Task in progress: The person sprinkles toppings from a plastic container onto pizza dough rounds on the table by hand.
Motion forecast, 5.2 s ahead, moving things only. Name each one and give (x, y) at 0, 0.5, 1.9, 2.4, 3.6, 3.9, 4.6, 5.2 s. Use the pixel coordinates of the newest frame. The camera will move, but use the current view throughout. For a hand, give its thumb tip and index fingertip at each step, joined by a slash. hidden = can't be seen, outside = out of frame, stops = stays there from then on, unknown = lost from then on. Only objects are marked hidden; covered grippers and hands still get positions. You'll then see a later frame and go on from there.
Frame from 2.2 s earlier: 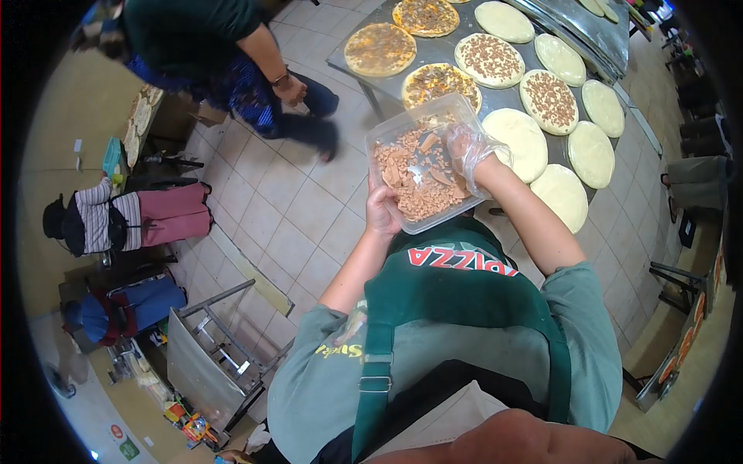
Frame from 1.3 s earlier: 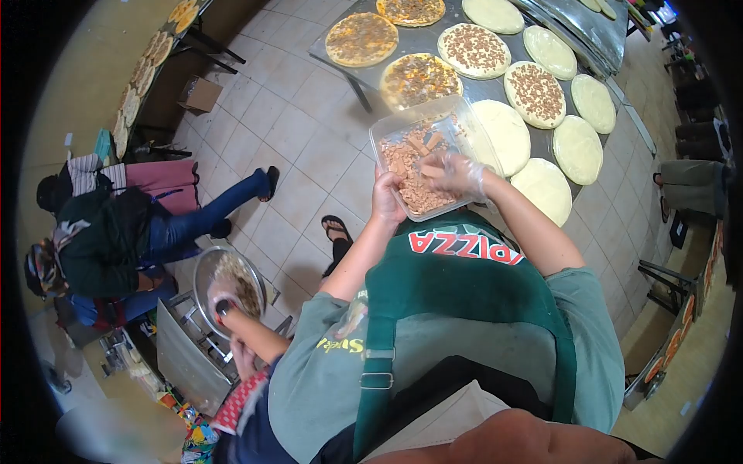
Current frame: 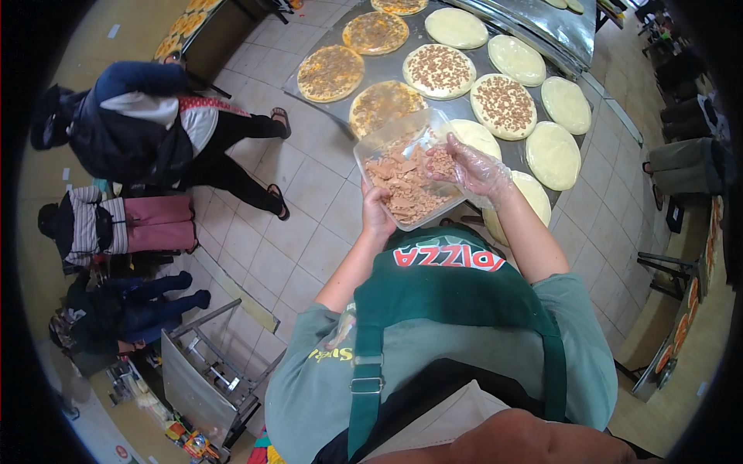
clear plastic container of chopped meat topping: (413, 169) (337, 197) (324, 208) (330, 200) (354, 181) (357, 176) (360, 172) (363, 177)
left hand: (387, 194)/(377, 163) (315, 226)/(314, 205) (308, 242)/(307, 223) (311, 235)/(312, 215) (328, 214)/(328, 191) (332, 208)/(333, 184) (337, 203)/(331, 180) (336, 207)/(328, 186)
right hand: (448, 140)/(434, 150) (456, 162)/(452, 157) (446, 128)/(444, 125) (479, 125)/(478, 123) (476, 169)/(474, 163) (472, 165)/(468, 156) (515, 121)/(521, 111) (514, 106)/(511, 96)

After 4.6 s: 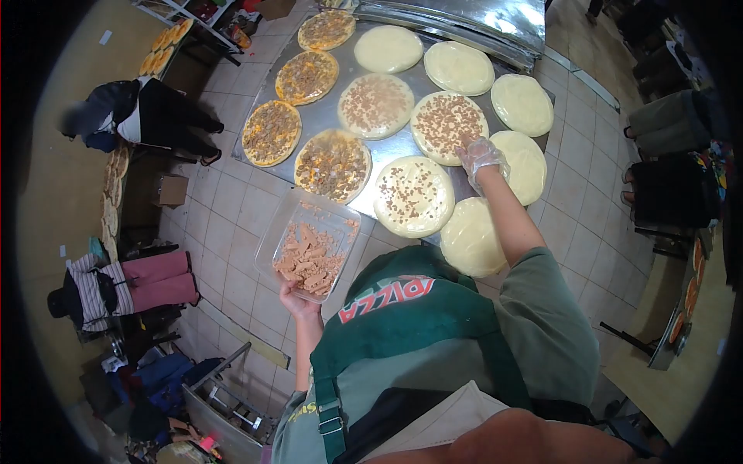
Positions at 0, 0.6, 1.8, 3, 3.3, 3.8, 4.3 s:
clear plastic container of chopped meat topping: (309, 246) (314, 248) (338, 237) (348, 248) (321, 267) (324, 282) (328, 278)
left hand: (293, 282)/(286, 257) (293, 285)/(285, 262) (318, 273)/(301, 242) (326, 280)/(319, 256) (314, 302)/(304, 281) (321, 320)/(313, 298) (322, 317)/(314, 295)
right hand: (460, 149)/(466, 135) (458, 132)/(454, 120) (366, 265)/(362, 254) (403, 212)/(395, 202) (406, 180)/(403, 171) (401, 157)/(399, 154) (414, 161)/(410, 159)

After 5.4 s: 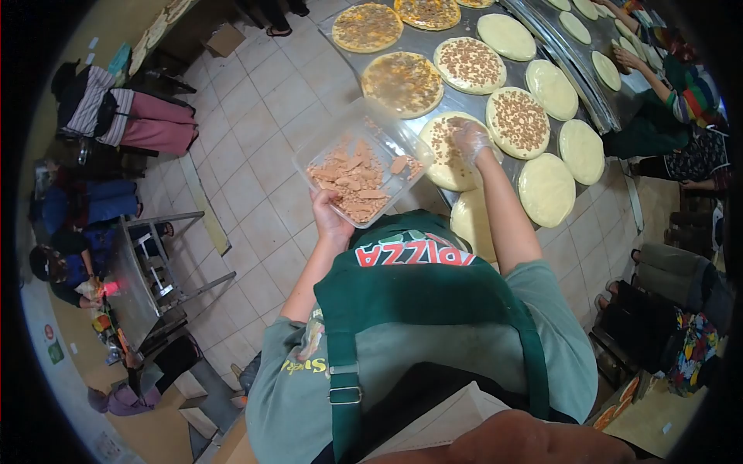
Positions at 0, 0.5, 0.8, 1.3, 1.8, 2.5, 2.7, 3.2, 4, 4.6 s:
clear plastic container of chopped meat topping: (363, 164) (392, 161) (398, 146) (371, 110) (394, 122) (397, 109) (371, 89) (349, 77) (353, 82) (357, 87)
left hand: (335, 193)/(329, 169) (353, 190)/(348, 159) (359, 162)/(352, 129) (333, 114)/(340, 95) (358, 112)/(367, 97) (361, 101)/(372, 93) (333, 88)/(347, 83) (308, 80)/(326, 75) unknown
right hand: (450, 133)/(448, 125) (398, 187)/(399, 181) (378, 172)/(375, 168) (358, 140)/(363, 122) (355, 149)/(364, 140) (454, 124)/(452, 124) (478, 149)/(479, 149) (490, 138)/(491, 135) (481, 165)/(484, 166) (487, 178)/(490, 177)

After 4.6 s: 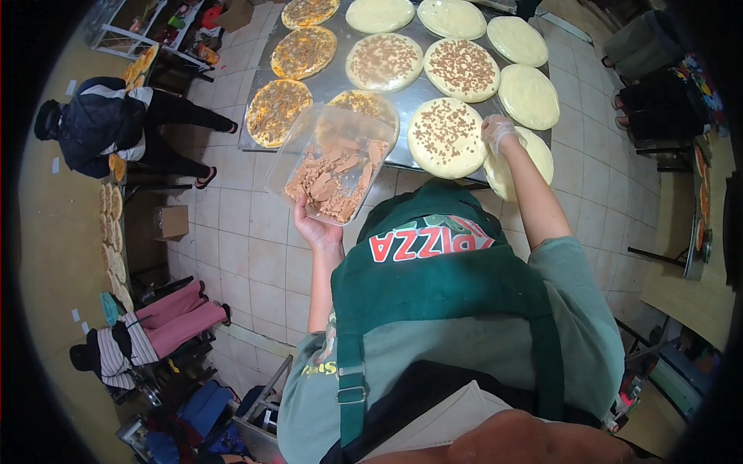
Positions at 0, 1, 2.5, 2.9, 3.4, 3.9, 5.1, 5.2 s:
clear plastic container of chopped meat topping: (330, 165) (386, 156) (361, 157) (356, 160) (351, 165) hidden (384, 160) (399, 154)
left hand: (302, 197)/(310, 177) (349, 187)/(335, 161) (328, 183)/(334, 167) (322, 188)/(331, 171) (319, 192)/(328, 175) unknown
right hand: (482, 133)/(483, 129) (402, 197)/(379, 182) (480, 125)/(476, 120) (477, 114)/(476, 113) (487, 136)/(488, 135) (470, 150)/(471, 151) (444, 144)/(436, 140) (444, 168)/(438, 166)

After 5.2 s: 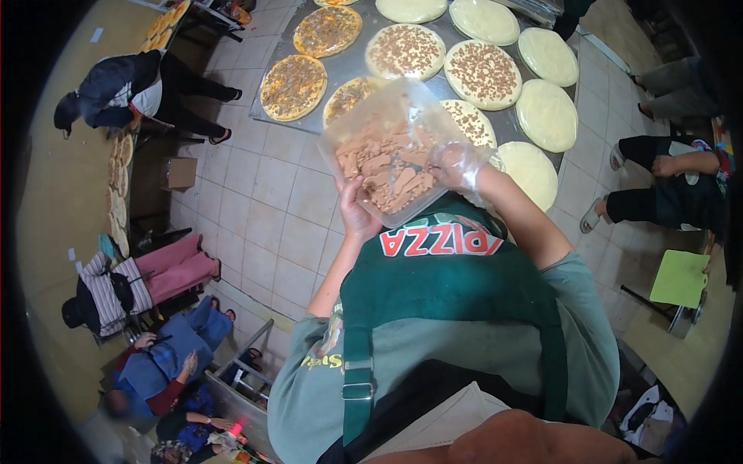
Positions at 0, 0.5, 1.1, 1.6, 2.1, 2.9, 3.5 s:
clear plastic container of chopped meat topping: (395, 152) (421, 152) (372, 172) (346, 173) (376, 161) (340, 169) (334, 176)
left hand: (360, 179)/(350, 153) (377, 170)/(368, 141) (339, 202)/(327, 168) (321, 208)/(305, 180) (343, 186)/(336, 160) (315, 200)/(321, 181) (313, 211)/(316, 192)
right hand: (438, 173)/(433, 169) (448, 187)/(445, 180) (367, 173)/(358, 164) (332, 200)/(322, 185) (364, 165)/(361, 157) (472, 106)/(468, 104) (442, 104)/(438, 102)

